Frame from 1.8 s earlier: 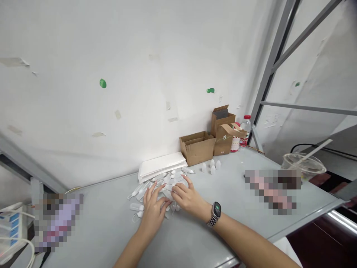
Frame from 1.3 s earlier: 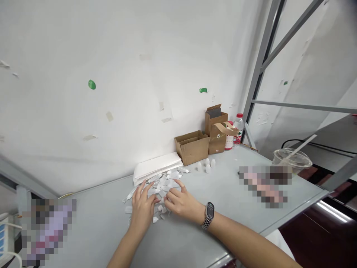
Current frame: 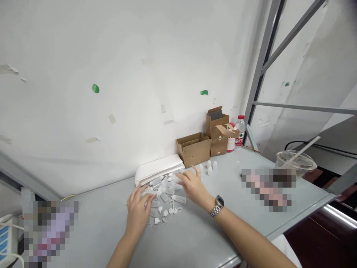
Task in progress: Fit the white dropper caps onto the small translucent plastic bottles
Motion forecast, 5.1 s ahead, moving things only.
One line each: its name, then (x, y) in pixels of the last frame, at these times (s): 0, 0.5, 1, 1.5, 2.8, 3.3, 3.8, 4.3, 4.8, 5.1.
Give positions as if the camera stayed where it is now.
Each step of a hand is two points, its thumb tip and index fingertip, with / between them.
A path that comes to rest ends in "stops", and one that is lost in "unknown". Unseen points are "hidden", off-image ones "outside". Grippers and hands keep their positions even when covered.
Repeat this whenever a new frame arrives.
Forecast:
small translucent plastic bottle: (180, 179) (197, 168) (198, 173) (192, 173) (197, 174) stops
white dropper cap: hidden hidden (150, 191) (149, 194) (162, 198) (158, 197) (161, 195) (162, 199) stops
left hand: (151, 196)/(153, 197) (152, 197)/(155, 188) (149, 195)/(151, 190) (148, 196)/(153, 191) (162, 201)/(164, 207) (157, 193)/(160, 204) (164, 205)/(164, 190) (161, 202)/(163, 199) (163, 202)/(166, 201) (162, 203)/(165, 198)
right hand: (182, 180)/(177, 175) (196, 168)/(197, 167) (195, 175)/(197, 172) (190, 173)/(192, 168) (173, 189)/(174, 192) (171, 193)/(172, 193) (175, 198)/(169, 196) (173, 201)/(167, 202) stops

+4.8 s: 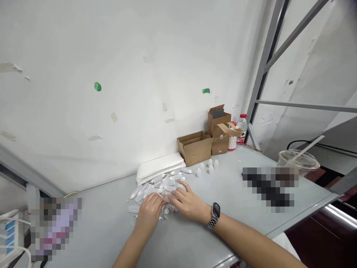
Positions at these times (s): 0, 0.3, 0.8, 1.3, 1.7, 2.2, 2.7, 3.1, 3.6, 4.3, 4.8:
small translucent plastic bottle: (168, 197) (169, 198) (171, 197) (170, 196) (170, 196) (174, 190) (172, 193) (171, 195) (231, 163) (232, 171) (223, 172)
white dropper cap: (165, 197) (165, 198) (166, 199) (164, 197) (165, 197) (166, 190) (188, 179) (206, 170) (229, 158) (232, 168) (223, 169)
left hand: (165, 200)/(167, 199) (164, 201)/(167, 196) (165, 201)/(169, 197) (167, 197)/(168, 202) (165, 198)/(167, 203) (164, 195)/(165, 197) (168, 195)/(170, 198) (167, 195)/(169, 203) (169, 199)/(173, 196) (156, 195)/(161, 187) (138, 220)/(150, 206)
right hand: (174, 200)/(168, 198) (174, 201)/(168, 201) (175, 195)/(169, 191) (175, 197)/(167, 190) (176, 197)/(170, 194) (182, 188)/(176, 187) (173, 205)/(170, 201) (178, 202)/(169, 198) (230, 165)/(233, 160) (228, 170)/(233, 168) (221, 173)/(227, 170)

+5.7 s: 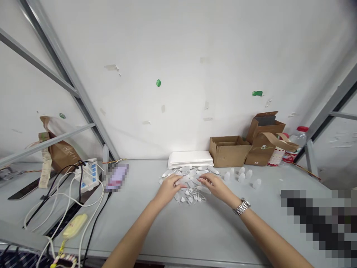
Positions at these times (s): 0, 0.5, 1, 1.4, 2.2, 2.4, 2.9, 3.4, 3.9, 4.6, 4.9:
small translucent plastic bottle: (196, 181) (196, 179) (193, 183) (192, 183) (194, 184) (197, 185) (197, 183) (196, 184) (200, 180) (200, 182) (229, 172)
white dropper cap: (181, 181) (188, 179) (185, 178) (184, 177) (190, 181) (192, 183) (192, 181) (192, 182) (194, 180) (193, 181) (224, 169)
left hand: (185, 184)/(185, 179) (189, 178)/(191, 187) (185, 177)/(186, 183) (181, 174)/(182, 179) (192, 186)/(195, 188) (191, 183)/(193, 192) (189, 183)/(191, 191) (190, 181)/(191, 193) (193, 186)/(192, 186) (195, 186)/(195, 194) (190, 186)/(192, 193)
right hand: (200, 179)/(198, 181) (201, 179)/(200, 180) (198, 183)/(200, 187) (197, 184)/(198, 188) (199, 183)/(199, 191) (199, 187)/(198, 185) (199, 185)/(195, 182) (199, 188)/(194, 183) (207, 182)/(200, 178) (208, 182)/(202, 182) (228, 173)/(226, 170)

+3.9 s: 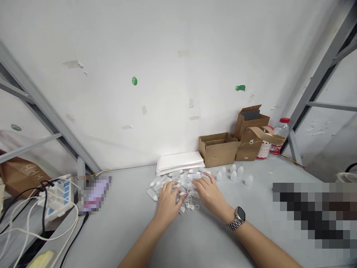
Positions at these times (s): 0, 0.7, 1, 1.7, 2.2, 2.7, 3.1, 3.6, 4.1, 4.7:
small translucent plastic bottle: (191, 186) (190, 189) (220, 174) (235, 181) (235, 185) stops
small translucent plastic bottle: hidden hidden (198, 183) (198, 183) (198, 183) (201, 179) (193, 188) (195, 184) (191, 192) (189, 193)
white dropper cap: (184, 188) (183, 189) (215, 171) (234, 175) (236, 182) stops
white dropper cap: hidden hidden hidden hidden hidden (176, 186) (184, 193) stops
left hand: (184, 194)/(183, 194) (185, 194)/(186, 203) (180, 194)/(183, 202) (164, 210)/(167, 203) (168, 205)/(169, 202) (178, 189)/(178, 188) (187, 195)/(187, 195) (181, 188)/(182, 198) (188, 198)/(185, 197) (183, 190)/(183, 201)
right hand: (198, 187)/(191, 184) (199, 188)/(193, 188) (219, 174)/(217, 171) (234, 186)/(235, 186) (199, 194)/(200, 193) (205, 175)/(205, 176) (196, 181)/(196, 186) (199, 178)/(202, 186) (194, 182)/(199, 196) (192, 188)/(191, 193)

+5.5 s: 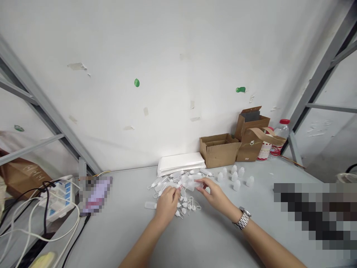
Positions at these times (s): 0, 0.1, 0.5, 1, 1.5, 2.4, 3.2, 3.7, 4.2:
small translucent plastic bottle: (192, 185) (192, 188) (193, 195) (253, 192) (249, 192) stops
small translucent plastic bottle: hidden hidden hidden hidden hidden (202, 180) (190, 190) (191, 189) (192, 192)
white dropper cap: (184, 184) (185, 186) (187, 196) (245, 186) (251, 189) stops
left hand: (178, 188)/(180, 199) (180, 189)/(183, 194) (187, 195)/(186, 205) (181, 193)/(184, 197) (179, 191)/(182, 188) (181, 191)/(180, 178) (180, 188)/(182, 196) (184, 192)/(182, 184) (186, 194)/(190, 198)
right hand: (198, 187)/(195, 182) (196, 191)/(194, 186) (199, 196)/(189, 192) (250, 193)/(250, 187) (251, 193)/(258, 185) (202, 179)/(201, 180) (196, 187)/(196, 191) (198, 185)/(198, 191) (197, 188)/(198, 195)

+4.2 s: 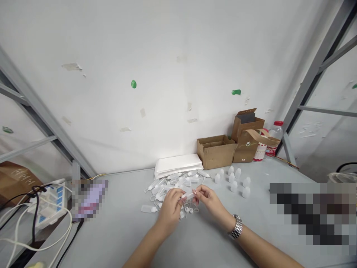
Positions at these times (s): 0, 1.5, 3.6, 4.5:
small translucent plastic bottle: (189, 194) (191, 189) (253, 192) (253, 192)
white dropper cap: (184, 196) (182, 188) (252, 186) (252, 186)
left hand: (183, 196)/(188, 200) (178, 194)/(182, 193) (176, 192)/(179, 190) (175, 192)/(178, 190)
right hand: (194, 190)/(195, 197) (199, 193)/(193, 187) (294, 207)/(306, 193) (312, 202)/(326, 187)

